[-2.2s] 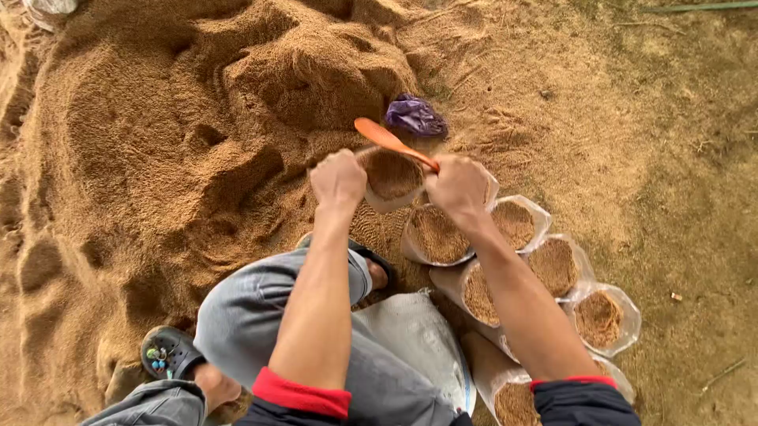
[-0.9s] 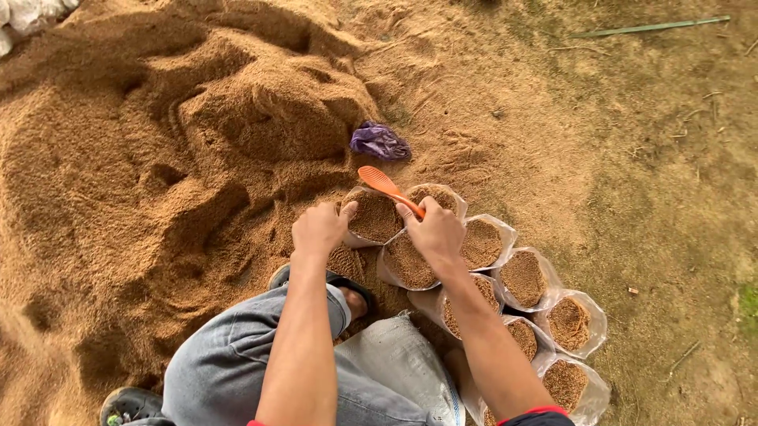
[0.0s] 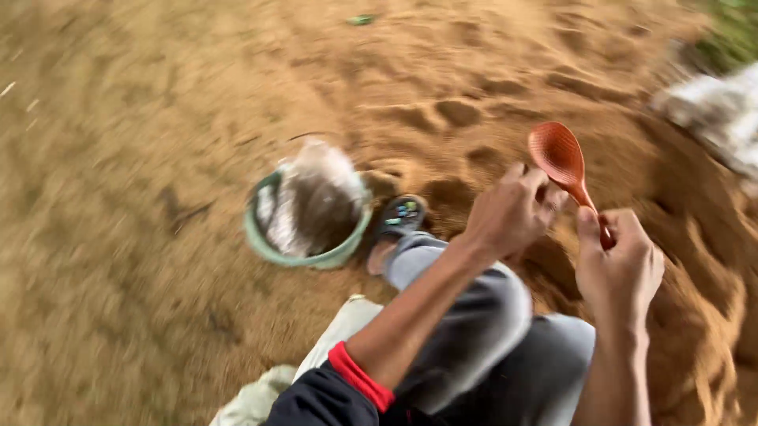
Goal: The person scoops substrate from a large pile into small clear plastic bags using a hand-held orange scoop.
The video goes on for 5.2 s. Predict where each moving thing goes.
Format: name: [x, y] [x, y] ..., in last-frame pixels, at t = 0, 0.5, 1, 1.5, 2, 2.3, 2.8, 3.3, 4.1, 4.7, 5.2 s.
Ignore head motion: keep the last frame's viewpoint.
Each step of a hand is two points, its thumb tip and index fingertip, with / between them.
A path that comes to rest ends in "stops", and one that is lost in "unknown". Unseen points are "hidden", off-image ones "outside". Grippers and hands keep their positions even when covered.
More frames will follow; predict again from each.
orange plastic scoop: [568, 175] [313, 180] [347, 136] [348, 113] [304, 147] [342, 115] [371, 106] [351, 107] [405, 73] [531, 9] [576, 82]
clear plastic bag: [322, 189] [322, 189] [315, 161] [335, 175] [361, 164] [346, 173] [359, 177] [346, 192] [346, 145] [450, 79] [503, 128]
left hand: [562, 197]/[544, 195] [292, 211]/[266, 212] [280, 208]/[286, 212] [278, 195]/[269, 196] [332, 168]/[333, 181] [313, 163]/[317, 163] [347, 179]/[346, 178] [315, 181]/[316, 180] [384, 180]/[348, 143] [469, 96]/[457, 103] [494, 104]/[510, 85]
right hand: [586, 214]/[591, 232] [342, 189]/[341, 190] [348, 162]/[370, 155] [349, 148]/[356, 160] [319, 185]/[325, 187] [333, 147]/[343, 164] [356, 153]/[366, 156] [353, 173]/[350, 160] [391, 137]/[394, 123] [547, 95]/[558, 50] [572, 149]/[575, 122]

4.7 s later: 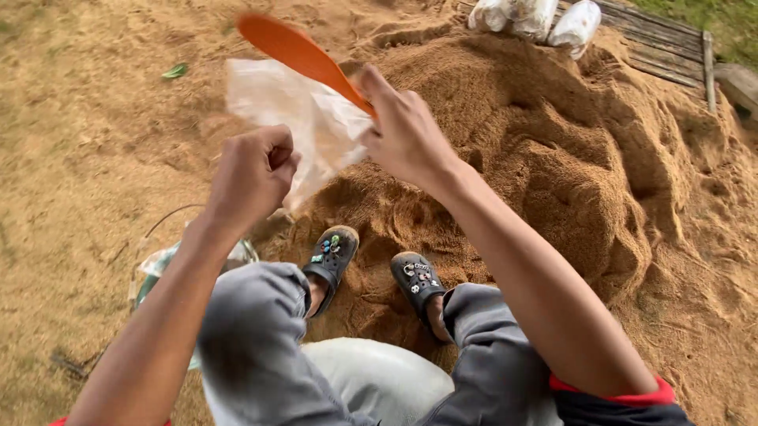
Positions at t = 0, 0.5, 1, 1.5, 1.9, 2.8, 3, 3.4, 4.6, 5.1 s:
orange plastic scoop: [310, 62] [402, 96] [435, 89] [449, 72] [490, 193] [418, 171] [401, 174] [441, 166] [414, 173] [438, 213]
clear plastic bag: [301, 123] [380, 131] [381, 126] [351, 104] [336, 126] [346, 164] [353, 160] [354, 154] stops
left hand: [295, 158]/[282, 172] [337, 144]/[343, 122] [356, 159]/[382, 169] [343, 151]/[375, 109] [344, 163]/[364, 147] [379, 167]/[388, 158] [386, 164]/[394, 149] [373, 162]/[387, 148] [391, 168]/[403, 153] [383, 167]/[396, 149]
right hand: [369, 129]/[354, 89] [427, 157]/[418, 133] [452, 152]/[446, 132] [465, 106]/[456, 108] [490, 214]/[488, 212] [431, 172]/[436, 184] [420, 186]/[414, 178] [455, 184]/[454, 179] [438, 186]/[428, 179] [442, 226]/[442, 227]

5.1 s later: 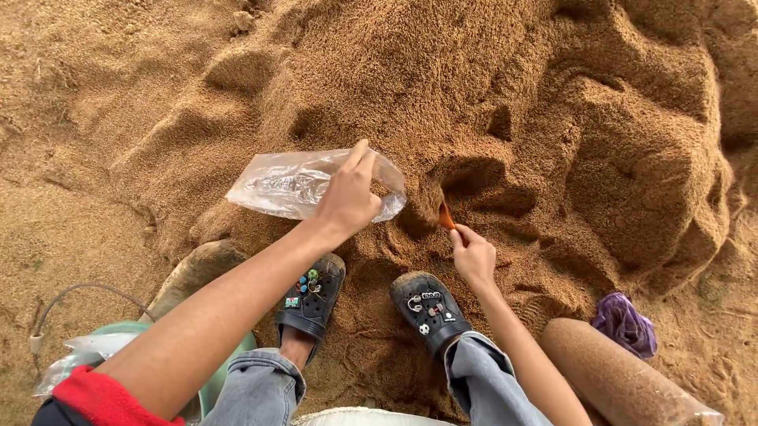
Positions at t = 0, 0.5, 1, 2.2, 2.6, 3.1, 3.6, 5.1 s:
orange plastic scoop: [445, 213] [435, 199] [524, 169] [450, 174] [481, 202] [463, 193] [483, 164] [526, 158]
clear plastic bag: [316, 185] [312, 186] [324, 184] [334, 181] [330, 182] [332, 182] [345, 178] [352, 176]
left hand: [360, 197]/[376, 157] [364, 200]/[384, 161] [364, 195]/[378, 153] [378, 198]/[393, 154] [372, 199]/[389, 156] [378, 197]/[394, 151] [385, 195]/[395, 145] [390, 208]/[398, 146]
right hand: [453, 233]/[452, 231] [449, 213]/[456, 214] [529, 212]/[530, 191] [485, 203]/[475, 185] [484, 233]/[480, 218] [479, 213]/[491, 215] [510, 204]/[506, 197] [529, 208]/[529, 193]

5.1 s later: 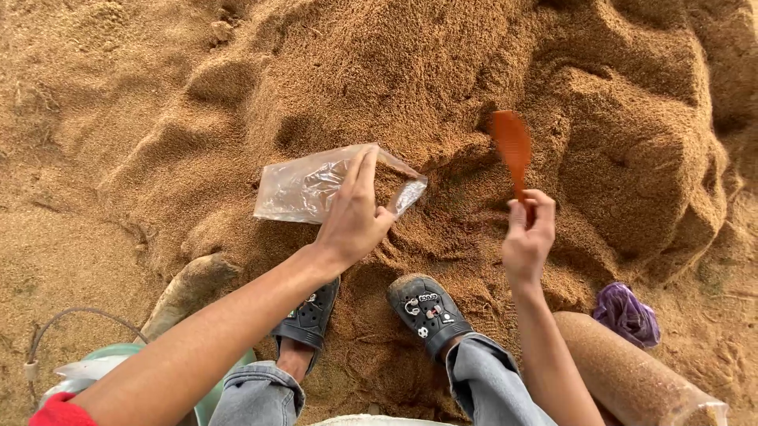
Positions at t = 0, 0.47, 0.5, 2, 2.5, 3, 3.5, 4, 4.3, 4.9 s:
orange plastic scoop: [514, 154] [490, 188] [469, 185] [478, 191] [448, 211] [400, 190] [470, 184] [453, 195] [446, 179] [466, 189]
right hand: [521, 204]/[519, 190] [494, 233]/[493, 209] [484, 232]/[479, 209] [497, 226]/[493, 220] [464, 223]/[464, 234] [439, 214]/[431, 212] [477, 221]/[470, 212] [473, 213]/[471, 218] [476, 201]/[476, 202] [487, 223]/[481, 219]

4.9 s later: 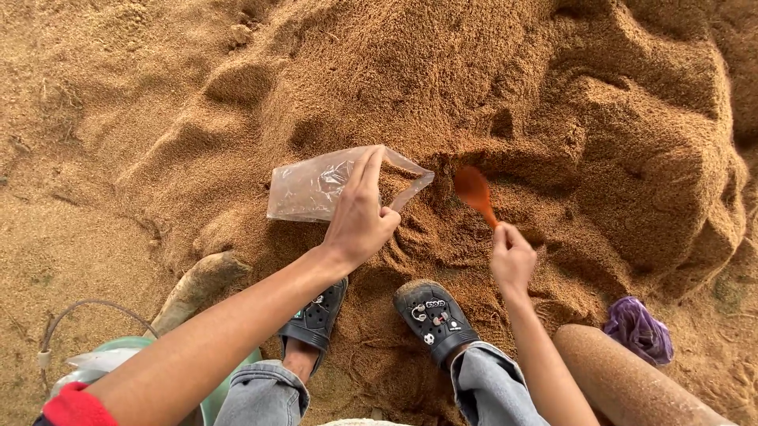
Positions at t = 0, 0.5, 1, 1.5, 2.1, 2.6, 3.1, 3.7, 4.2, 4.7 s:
orange plastic scoop: [477, 195] [466, 210] [412, 190] [434, 227] [458, 200] [485, 182] [458, 203] [414, 187] [462, 183] [434, 218]
right hand: [498, 230]/[491, 227] [494, 223]/[491, 232] [463, 216]/[450, 206] [456, 254]/[448, 247] [495, 212]/[498, 224] [503, 223]/[498, 213] [483, 218]/[479, 226] [469, 215]/[456, 206] [466, 232]/[464, 210] [451, 244]/[445, 240]

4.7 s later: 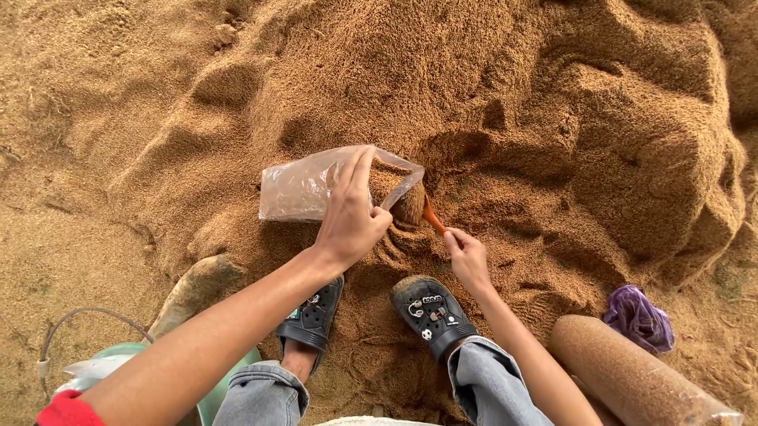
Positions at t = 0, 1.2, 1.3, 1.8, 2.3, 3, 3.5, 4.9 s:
orange plastic scoop: [428, 213] [568, 166] [550, 164] [464, 188] [471, 179] [473, 187] [459, 199] [456, 193]
right hand: [446, 239]/[439, 235] [549, 213]/[559, 195] [528, 211]/[536, 191] [483, 224]/[475, 219] [508, 204]/[497, 210] [495, 228]/[488, 222] [490, 218]/[482, 226] [481, 216]/[470, 225]

